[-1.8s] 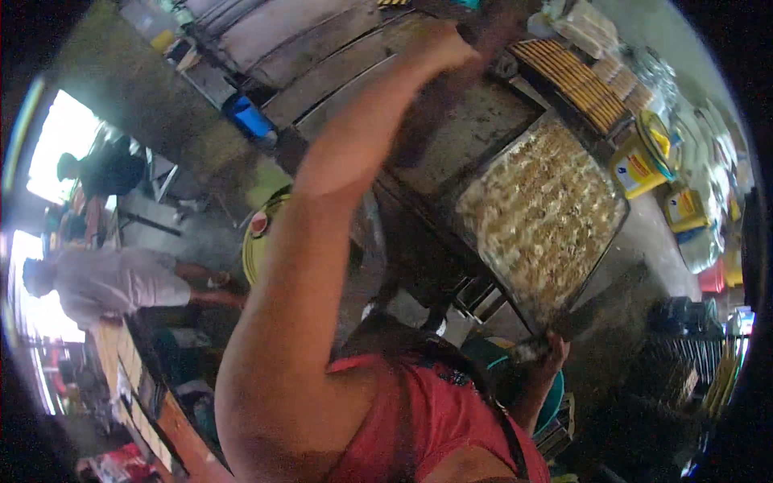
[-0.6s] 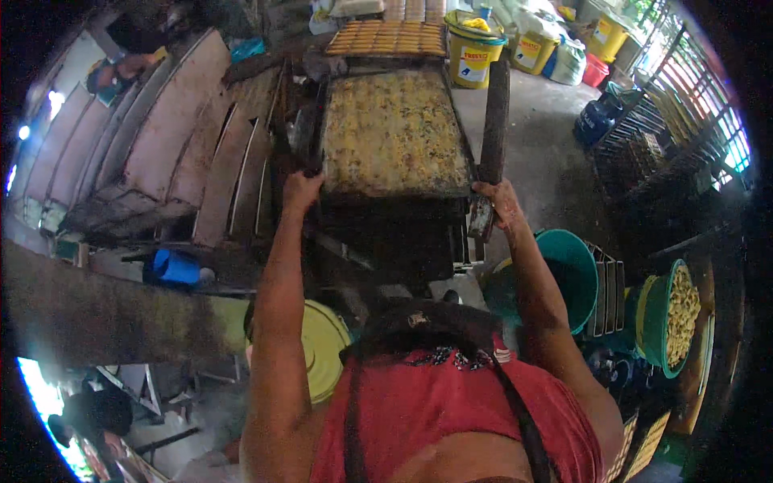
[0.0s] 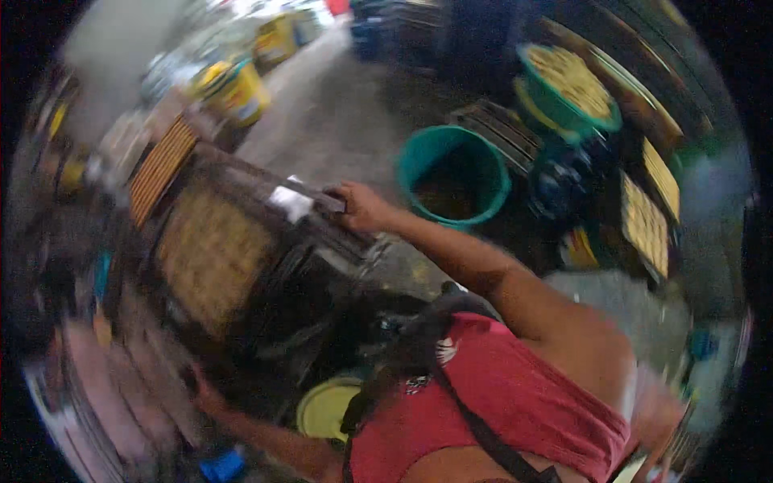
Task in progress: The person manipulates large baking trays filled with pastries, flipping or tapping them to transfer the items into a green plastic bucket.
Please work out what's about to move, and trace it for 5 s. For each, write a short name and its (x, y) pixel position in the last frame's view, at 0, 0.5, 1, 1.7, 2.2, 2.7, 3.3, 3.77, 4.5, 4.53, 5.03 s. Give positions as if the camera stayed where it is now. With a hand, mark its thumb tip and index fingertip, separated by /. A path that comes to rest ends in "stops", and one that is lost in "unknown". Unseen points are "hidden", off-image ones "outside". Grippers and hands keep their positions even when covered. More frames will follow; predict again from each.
long flat wooden stick: (287, 193) (565, 217) (640, 273) (641, 261) (649, 280) (650, 282) (601, 226) (586, 217) (564, 229) (559, 233) (574, 201)
dark cloth rag: (193, 380) (429, 210) (582, 173) (612, 179) (613, 188) (582, 220) (523, 303) (505, 246) (497, 245) (500, 246) (502, 227)
dark metal pastry baking tray: (645, 226) (645, 226) (645, 226) (652, 220) (658, 233) (639, 222) (564, 230) (529, 202) (512, 212) (517, 211) (524, 200)
left hand: (200, 366)/(198, 366) (443, 194)/(448, 194) (587, 161)/(589, 172) (618, 179)/(615, 176) (623, 191)/(614, 190) (589, 230)/(584, 221) (523, 288)/(518, 289) (500, 231)/(500, 233) (489, 231)/(491, 237) (489, 230)/(492, 237) (500, 209)/(503, 217)
right hand: (342, 219)/(332, 195) (561, 255)/(561, 249) (620, 264)/(616, 268) (624, 246)/(622, 251) (635, 272)/(632, 274) (634, 305)/(634, 302) (607, 250)/(599, 246) (590, 249)/(588, 240) (571, 261)/(572, 259) (572, 264)/(572, 262) (578, 228)/(580, 230)

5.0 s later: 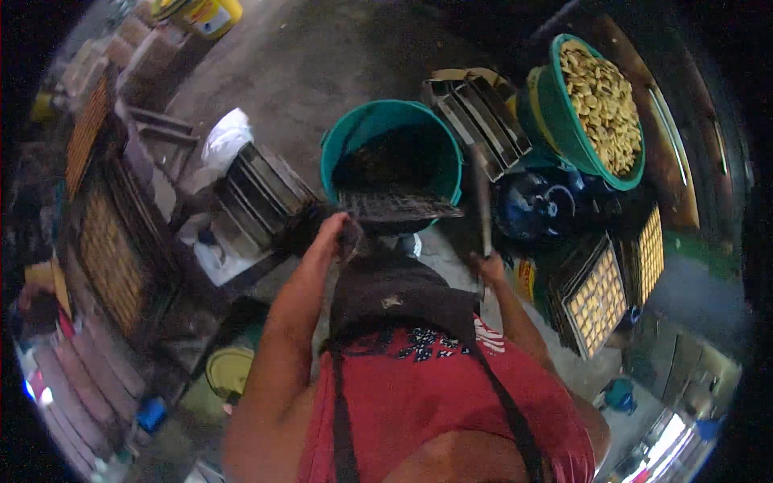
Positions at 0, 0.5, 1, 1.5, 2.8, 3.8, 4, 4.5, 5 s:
long flat wooden stick: (484, 217) (497, 240) (303, 215) (303, 271) (562, 332) (592, 346) (591, 319) (605, 298) (576, 304)
dark cloth rag: (348, 237) (348, 246) (184, 387) (178, 340) (595, 244) (526, 297) (503, 322) (496, 292) (493, 276)
dark metal pastry baking tray: (394, 205) (409, 184) (189, 259) (356, 240) stops
metal pastry baking tray: (597, 299) (597, 299) (597, 299) (597, 299) (592, 310) (580, 293) (565, 298) (541, 273) (537, 257)
left hand: (351, 214)/(357, 222) (354, 266)/(340, 256) (189, 387)/(182, 375) (174, 332)/(164, 329) (594, 244)/(599, 237) (531, 309)/(526, 296) (510, 329)/(500, 319) (502, 282)/(499, 285) (499, 261)/(498, 266)
right hand: (469, 258)/(479, 255) (485, 253)/(469, 247) (283, 292)/(282, 261) (320, 321)/(319, 307) (552, 316)/(549, 318) (570, 347)/(571, 341) (570, 329)/(573, 319) (582, 321)/(584, 316) (556, 321)/(558, 313)

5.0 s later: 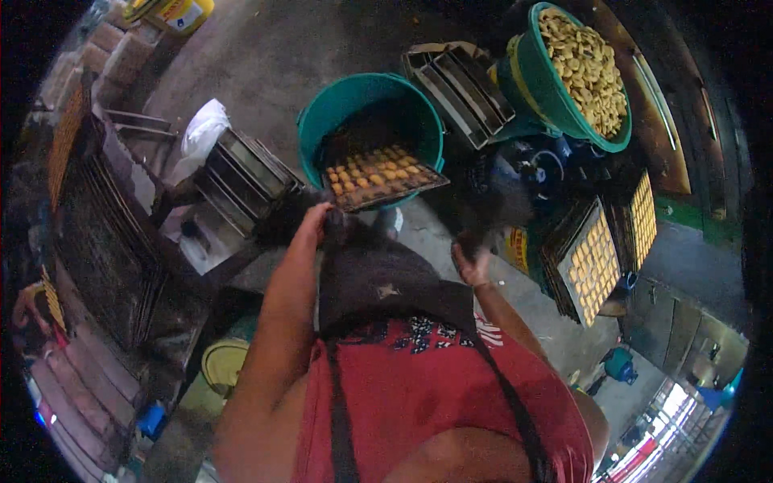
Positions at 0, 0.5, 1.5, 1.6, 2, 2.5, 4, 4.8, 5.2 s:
long flat wooden stick: (486, 217) (431, 238) (429, 166) (421, 128) (464, 101) (435, 103) (555, 317) (570, 290) (560, 295)
dark cloth rag: (335, 225) (342, 225) (347, 226) (342, 230) (363, 207) (222, 250) (479, 224) (560, 200) (565, 207)
metal pastry baking tray: (380, 175) (375, 174) (379, 178) (384, 178) (399, 161) (317, 109) (250, 235) stops
left hand: (332, 203)/(339, 209) (337, 205)/(345, 211) (340, 207)/(346, 212) (342, 210)/(338, 218) (355, 188)/(362, 191) (235, 260)/(226, 243) (504, 224)/(479, 186) (576, 200)/(561, 194) (579, 206)/(565, 203)
right hand: (456, 255)/(459, 242) (450, 277)/(457, 268) (477, 170)/(485, 167) (460, 153)/(466, 157) (460, 134)/(466, 133) (443, 145)/(428, 154) (536, 314)/(534, 308) (558, 275)/(558, 282) (547, 277)/(545, 282)

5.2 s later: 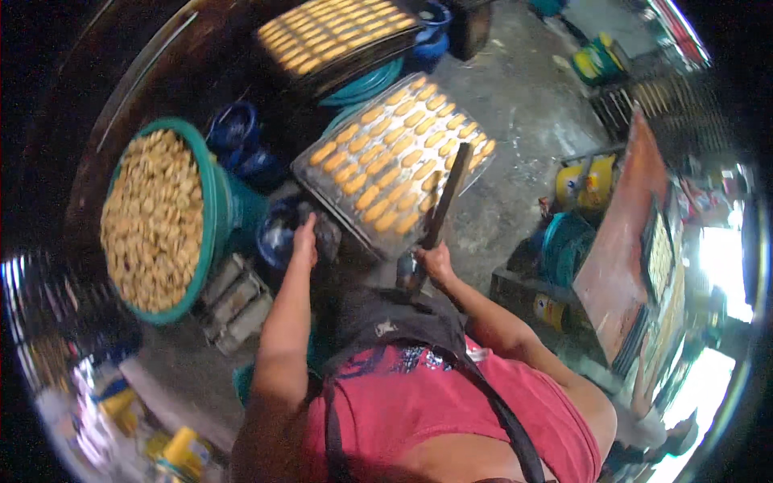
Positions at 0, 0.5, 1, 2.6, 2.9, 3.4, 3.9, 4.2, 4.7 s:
long flat wooden stick: (442, 215) (439, 209) (478, 225) (371, 252) (365, 259) (312, 259) (243, 282) (316, 287) (309, 257)
dark cloth rag: (321, 234) (285, 213) (297, 189) (366, 319) (366, 319) (367, 316) (364, 314) (357, 318) (367, 316)
floured metal pastry baking tray: (396, 159) (396, 159) (393, 161) (326, 290) (326, 286) (325, 286) (325, 283) (325, 284) (324, 290)
left hand: (314, 214)/(317, 225) (271, 194)/(275, 204) (303, 190)/(304, 178) (347, 323)/(350, 317) (353, 323)/(356, 318) (355, 317)/(359, 309) (353, 313)/(359, 306) (359, 311)/(364, 304) (356, 319)/(362, 311)
right hand: (414, 250)/(422, 242) (405, 243)/(414, 232) (440, 253)/(440, 245) (397, 234)/(390, 228) (396, 245)/(388, 239) (364, 259)/(355, 251) (294, 280)/(281, 274) (279, 270)/(280, 267) (295, 237)/(290, 236)

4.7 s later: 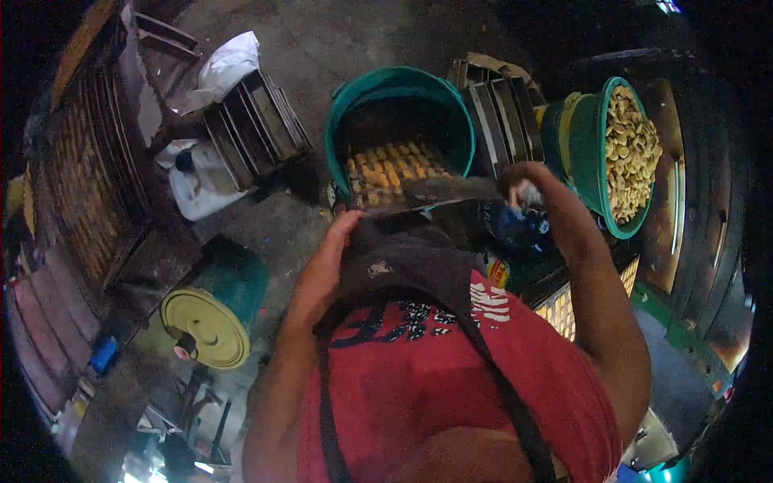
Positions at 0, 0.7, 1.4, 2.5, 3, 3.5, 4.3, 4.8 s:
long flat wooden stick: (469, 190) (504, 76) (481, 69) (480, 76) (441, 137) (456, 154) (485, 183) (428, 204)
dark cloth rag: (362, 227) (368, 227) (366, 229) (369, 230) (371, 230) (368, 228) (430, 187) (259, 255)
floured metal pastry baking tray: (399, 175) (404, 178) (405, 178) (405, 179) (408, 179) (408, 181) (424, 156) (382, 182)
left hand: (363, 213)/(368, 220) (369, 215)/(371, 225) (365, 215)/(371, 222) (368, 217)/(373, 221) (369, 217)/(373, 220) (367, 216)/(372, 219) (443, 210)/(418, 198) (267, 283)/(248, 248)
right hand: (505, 192)/(499, 179) (510, 132)/(508, 124) (497, 123)/(500, 117) (480, 127)/(481, 124) (495, 161)/(500, 161) (511, 181)/(512, 175) (468, 219)/(463, 217) (401, 226)/(396, 213)

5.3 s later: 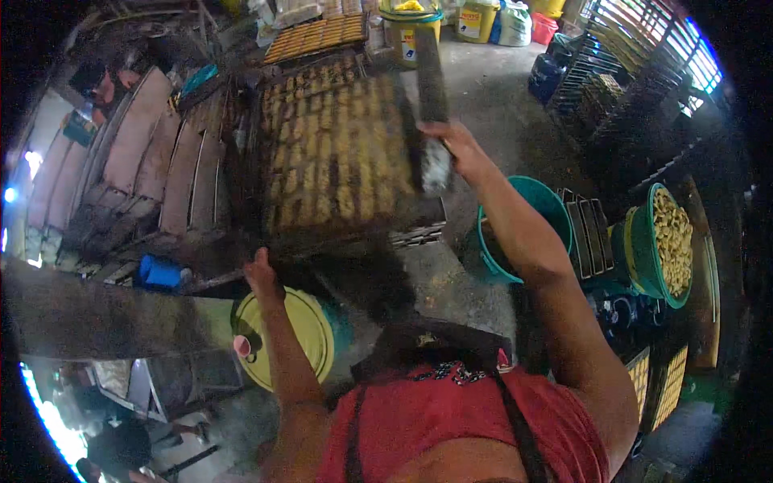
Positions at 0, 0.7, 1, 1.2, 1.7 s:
long flat wooden stick: (432, 106) (570, 224) (541, 318) (518, 342) (512, 374)
dark cloth rag: (256, 244) (399, 269) (404, 254) (407, 245) (460, 241)
floured metal pastry baking tray: (338, 159) (323, 126) stops
left hand: (262, 240)/(267, 235) (399, 269)/(385, 265) (385, 292)/(374, 289) (409, 253)/(399, 251) (464, 228)/(464, 222)
right hand: (428, 128)/(416, 129) (564, 245)/(566, 248) (533, 346)/(538, 343) (506, 365)/(508, 364) (493, 381)/(491, 383)

